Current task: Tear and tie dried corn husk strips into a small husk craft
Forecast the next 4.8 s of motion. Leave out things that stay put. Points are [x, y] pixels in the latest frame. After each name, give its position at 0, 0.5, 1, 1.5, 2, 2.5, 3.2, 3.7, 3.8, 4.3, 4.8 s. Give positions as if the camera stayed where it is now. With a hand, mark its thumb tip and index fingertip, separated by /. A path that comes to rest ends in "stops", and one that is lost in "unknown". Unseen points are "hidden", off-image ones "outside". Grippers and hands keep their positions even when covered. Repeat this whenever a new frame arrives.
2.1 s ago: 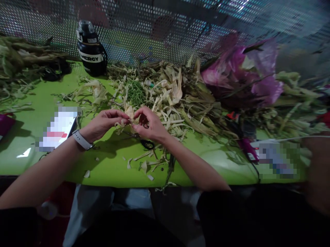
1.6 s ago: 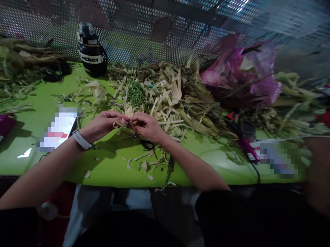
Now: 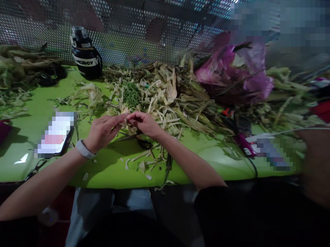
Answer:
pale corn husk craft: [127, 122] [128, 120] [129, 120] [126, 124] [126, 127] [128, 130] [126, 129] [127, 131] [127, 130] [127, 131] [127, 125]
left hand: [122, 125]/[127, 116] [120, 124]/[126, 111] [123, 123]/[124, 120] [120, 117]/[120, 119] [127, 124]/[123, 129] [129, 130]/[127, 129] [128, 129]/[129, 127] [125, 127]/[125, 125] [125, 128]/[125, 125] [124, 132]/[124, 128] [123, 126]/[126, 121]
right hand: [128, 121]/[127, 121] [130, 118]/[126, 117] [136, 113]/[136, 115] [132, 118]/[132, 121] [129, 131]/[130, 134] [130, 125]/[129, 127] [131, 128]/[128, 129] [132, 132]/[132, 134] [133, 135]/[135, 138] [132, 132]/[128, 130] [131, 127]/[129, 124]

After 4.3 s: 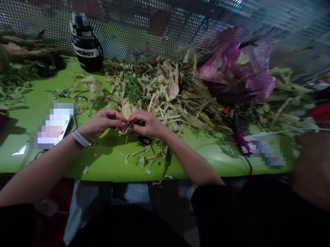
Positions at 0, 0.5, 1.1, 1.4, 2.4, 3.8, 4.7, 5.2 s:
pale corn husk craft: [127, 126] [128, 119] [129, 122] [130, 121] [131, 116] [129, 117] [126, 107] [125, 107]
left hand: [125, 126]/[125, 122] [124, 120]/[127, 115] [126, 121]/[129, 119] [126, 122]/[129, 121] [125, 117]/[125, 112] [126, 114]/[126, 111] [119, 110]/[118, 95] [119, 112]/[117, 100]
right hand: [133, 127]/[128, 125] [132, 121]/[129, 118] [130, 121]/[127, 118] [130, 120]/[129, 119] [137, 114]/[135, 112] [138, 121]/[139, 123] [144, 135]/[142, 127] [147, 132]/[145, 129]

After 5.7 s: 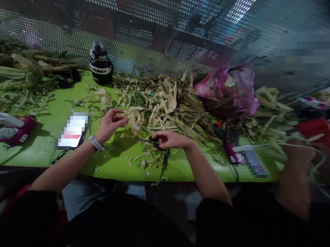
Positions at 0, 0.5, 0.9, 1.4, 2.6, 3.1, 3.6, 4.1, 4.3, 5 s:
black-handled scissors: [150, 141] [143, 128] [144, 127] [143, 128] [142, 127] [142, 127] [143, 127] [144, 125] [144, 129] [144, 130]
left hand: [128, 121]/[123, 114] [128, 121]/[126, 118] [128, 122]/[126, 119] [127, 122]/[126, 120] [129, 124]/[130, 123] [130, 124]/[129, 123] [129, 124]/[129, 123] [131, 124]/[129, 123] [130, 123]/[125, 121] [130, 124]/[124, 123]
right hand: [156, 147]/[151, 141] [145, 136]/[147, 131] [146, 136]/[149, 132] [146, 136]/[148, 133] [143, 135]/[147, 132] [143, 135]/[147, 134] [142, 135]/[147, 133] [144, 133]/[148, 133] [144, 135]/[149, 136] [145, 135]/[146, 139]

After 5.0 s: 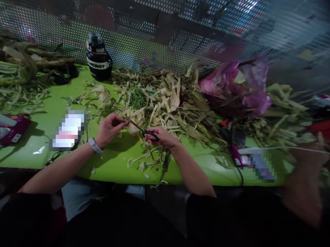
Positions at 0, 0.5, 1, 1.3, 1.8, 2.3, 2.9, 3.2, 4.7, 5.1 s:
pale corn husk craft: [133, 123] [132, 122] [122, 114] [115, 109] [130, 116] [133, 122] [134, 113] [134, 114] [133, 125] [126, 120]
black-handled scissors: [143, 130] [143, 130] [141, 140] [137, 137] [140, 140] stops
left hand: [128, 125]/[122, 123] [128, 125]/[123, 123] [112, 108]/[111, 104] [107, 104]/[106, 101] [119, 110]/[119, 105] [128, 114]/[132, 125] [133, 121]/[134, 117] [130, 118]/[130, 119] [139, 127]/[140, 135] [128, 117]/[127, 122]
right hand: [144, 136]/[146, 140] [144, 137]/[148, 138] [147, 144]/[145, 137] [145, 141]/[144, 133] [133, 124]/[130, 121] [143, 116]/[134, 114] [137, 115]/[138, 115] [138, 113]/[142, 119] [137, 116]/[137, 117] [130, 124]/[132, 128]

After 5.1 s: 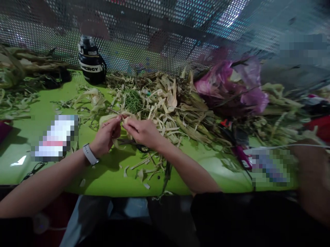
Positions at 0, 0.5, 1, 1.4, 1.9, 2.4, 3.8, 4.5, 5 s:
pale corn husk craft: [120, 122] [124, 121] [123, 123] [126, 125] [123, 121] [123, 122] [124, 120] [125, 133] [123, 146]
left hand: [122, 118]/[121, 124] [125, 118]/[124, 126] [129, 121]/[128, 128] [129, 124]/[131, 125] [125, 119]/[126, 118] [123, 118]/[125, 118] [129, 121]/[128, 123] [131, 140]/[127, 141] [122, 144]/[120, 138]
right hand: [125, 127]/[127, 131] [134, 113]/[139, 114] [140, 106]/[139, 100] [145, 104]/[142, 100] [128, 122]/[131, 125] [119, 140]/[121, 140] [129, 119]/[133, 126] [139, 124]/[133, 119] [137, 145]/[135, 145]

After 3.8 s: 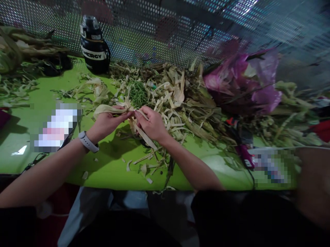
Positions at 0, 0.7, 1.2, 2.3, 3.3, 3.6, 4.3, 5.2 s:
pale corn husk craft: [129, 113] [130, 127] [127, 140] [122, 119] [134, 116] [132, 116] [129, 111] [135, 119]
left hand: [134, 115]/[133, 116] [136, 135]/[132, 135] [126, 138]/[125, 132] [134, 121]/[131, 129] [135, 122]/[138, 124] [134, 121]/[135, 122] [127, 111]/[127, 110] [139, 128]/[135, 134]
right hand: [135, 113]/[138, 120] [145, 118]/[139, 113] [142, 140]/[140, 140] [126, 136]/[122, 133] [136, 112]/[138, 116] [138, 108]/[138, 113] [133, 117]/[136, 117] [134, 113]/[137, 118]

